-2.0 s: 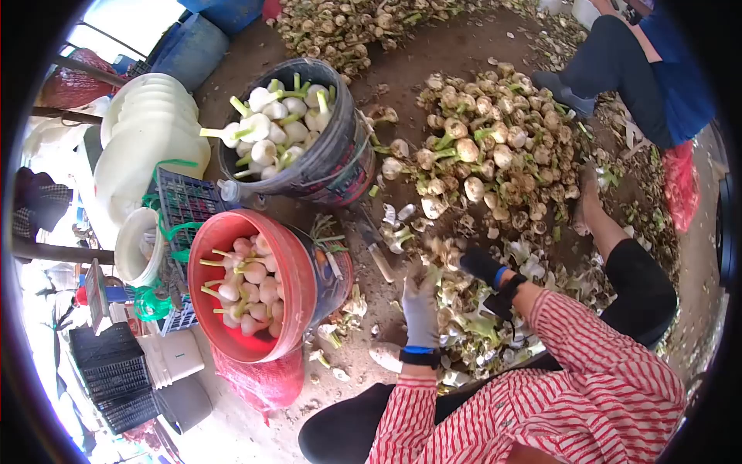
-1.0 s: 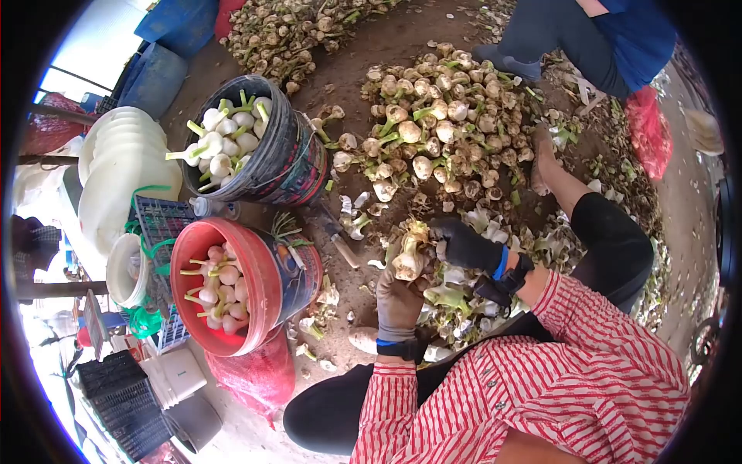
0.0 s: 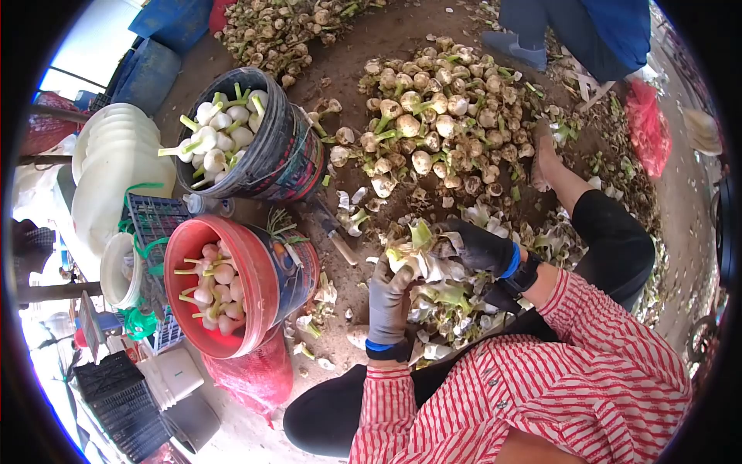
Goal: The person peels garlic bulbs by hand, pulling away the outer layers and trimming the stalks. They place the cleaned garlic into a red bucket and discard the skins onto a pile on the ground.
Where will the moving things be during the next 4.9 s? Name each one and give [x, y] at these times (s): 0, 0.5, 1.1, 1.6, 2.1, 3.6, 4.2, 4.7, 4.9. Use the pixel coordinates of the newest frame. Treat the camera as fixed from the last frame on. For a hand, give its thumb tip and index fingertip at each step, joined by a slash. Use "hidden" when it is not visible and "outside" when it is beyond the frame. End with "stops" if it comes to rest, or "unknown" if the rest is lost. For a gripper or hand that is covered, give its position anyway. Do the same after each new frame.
small garlic bulb with green stalk: [408, 258] [401, 263] [416, 264] [402, 250] [345, 265] [195, 313] stops
large garlic bulb with long green stalk: [422, 162] [422, 162] [422, 162] [422, 162] [422, 162] [408, 265] [399, 252] [393, 274] [377, 282]
left hand: [413, 268]/[402, 245] [404, 269]/[398, 248] [425, 279]/[411, 246] [395, 264]/[401, 248] [311, 279]/[327, 253] [401, 276]/[398, 244] [383, 260]/[385, 244] [382, 277]/[394, 251] [395, 274]/[388, 255]
right hand: [437, 247]/[421, 243] [452, 248]/[448, 230] [435, 222]/[426, 215] [429, 257]/[422, 252] [456, 266]/[434, 253] [424, 247]/[417, 232] [430, 238]/[423, 227] [445, 234]/[441, 238] [453, 242]/[450, 232]

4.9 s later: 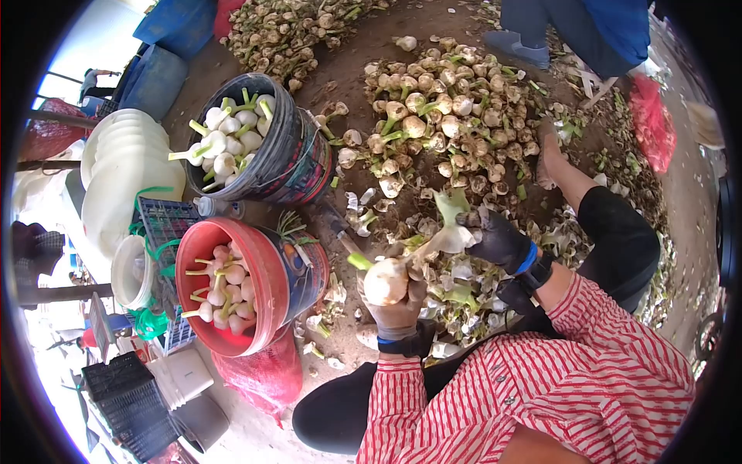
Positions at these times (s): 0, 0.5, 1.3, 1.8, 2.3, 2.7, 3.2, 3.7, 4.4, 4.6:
large garlic bulb with long green stalk: [385, 281] [373, 278] [402, 289] [384, 288] [382, 258] [394, 267] [410, 266] [407, 274] [399, 268] [333, 232]
left hand: [401, 271]/[395, 253] [354, 270]/[369, 253] [372, 270]/[401, 260] [360, 269]/[383, 260] [366, 265]/[366, 246] [359, 259]/[371, 250] [383, 261]/[386, 257] [378, 257]/[390, 254] [369, 256]/[392, 250] [300, 239]/[321, 224]
right hand: [458, 239]/[455, 230] [478, 288]/[456, 266] [433, 270]/[411, 244] [438, 304]/[434, 299] [432, 269]/[424, 261] [421, 262]/[409, 239] [415, 262]/[402, 248] [422, 280]/[418, 270] [445, 282]/[439, 281] [461, 268]/[435, 245]

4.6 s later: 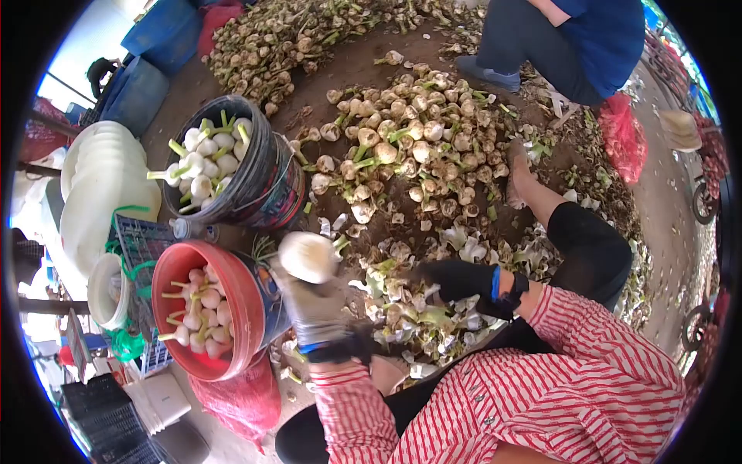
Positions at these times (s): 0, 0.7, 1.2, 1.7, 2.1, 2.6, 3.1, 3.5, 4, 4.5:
large garlic bulb with long green stalk: [307, 256] [233, 138] stops
small garlic bulb with thin stalk: hidden [406, 240] [407, 277] [407, 281] [397, 276] [396, 281] [382, 293] [351, 278] hidden hidden
left hand: [275, 263]/[296, 249] [415, 252]/[385, 235] [420, 286]/[397, 265] [423, 287]/[398, 266] [376, 280]/[391, 259] [395, 286]/[391, 267] [364, 290]/[379, 279] [332, 289]/[341, 275] [344, 267]/[353, 252] [403, 273]/[371, 249]
right hand: [434, 289]/[407, 268] [420, 219]/[411, 216] [413, 264]/[407, 261] [412, 271]/[402, 260] [418, 272]/[407, 259] [427, 266]/[416, 259] [427, 290]/[415, 288] [449, 288]/[442, 281] [421, 200]/[414, 186] [392, 254]/[391, 232]

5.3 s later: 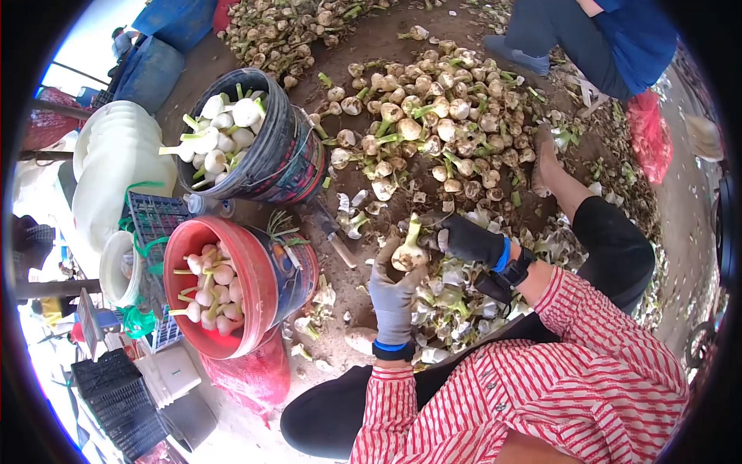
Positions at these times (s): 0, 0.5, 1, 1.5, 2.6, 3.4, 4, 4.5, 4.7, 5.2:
garlic bulb with short green stalk: [408, 256] [409, 254] [400, 261] [401, 252] [390, 258] [407, 257] [415, 262] [413, 256] [416, 260] [409, 259]
left hand: [428, 268]/[400, 241] [428, 264]/[401, 238] [378, 267]/[394, 249] [376, 256]/[407, 247] [385, 284]/[392, 237] [420, 270]/[392, 234] [412, 279]/[398, 241] [428, 267]/[401, 236] [430, 271]/[406, 243] [419, 273]/[401, 233]
right hand: [426, 240]/[418, 233] [426, 242]/[417, 233] [424, 243]/[414, 234] [424, 243]/[416, 225] [473, 205]/[434, 202] [437, 249]/[427, 232] [437, 238]/[431, 235] [438, 249]/[419, 221] [442, 253]/[414, 224] [438, 259]/[436, 247]

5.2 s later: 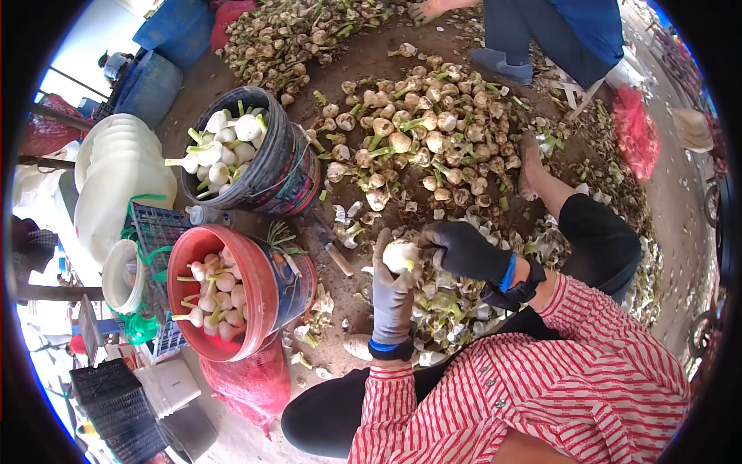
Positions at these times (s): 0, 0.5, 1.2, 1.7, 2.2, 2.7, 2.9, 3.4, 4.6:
garlic bulb with short green stalk: [400, 256] [395, 259] [371, 279] [243, 290] hidden hidden hidden hidden hidden
small garlic bulb with thin stalk: hidden hidden hidden hidden [437, 225] [413, 264] [413, 263] [403, 261] [387, 268]
left hand: [408, 266]/[392, 234] [388, 259]/[388, 239] [400, 278]/[377, 253] [248, 297]/[261, 270] [415, 244]/[400, 233] [428, 266]/[405, 238] [429, 269]/[406, 243] [382, 259]/[409, 249] [372, 270]/[380, 256]
right hand: [427, 256]/[424, 245] [417, 257]/[418, 247] [430, 296]/[417, 278] [447, 240]/[438, 229] [444, 231]/[438, 217] [412, 249]/[408, 237] [421, 249]/[413, 237] [425, 252]/[413, 235] [491, 185]/[442, 194]

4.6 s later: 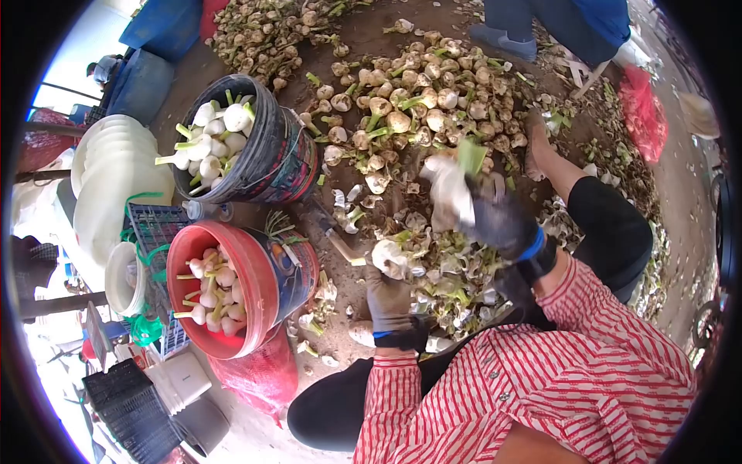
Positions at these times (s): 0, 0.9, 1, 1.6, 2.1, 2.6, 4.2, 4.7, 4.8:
small garlic bulb with thin stalk: [388, 256] [327, 256] [233, 285] [194, 281] stops
small garlic bulb with thick green stalk: [444, 174] [444, 174] [444, 174] [432, 191] [399, 242] [403, 246] [364, 257] [388, 241] [377, 243]
left hand: [372, 261]/[381, 245] [301, 267]/[308, 248] [251, 287]/[258, 260] [407, 226]/[389, 213] [417, 250]/[388, 227] [413, 253]/[391, 227] [374, 256]/[370, 246] [363, 248]/[374, 235] [352, 251]/[364, 239]
right hand: [499, 173]/[444, 183] [440, 239]/[425, 242] [445, 227]/[440, 225] [439, 179]/[435, 180] [407, 227]/[405, 223] [405, 228]/[401, 225] [477, 195]/[412, 173] [405, 233]/[401, 213] [434, 183]/[424, 178]

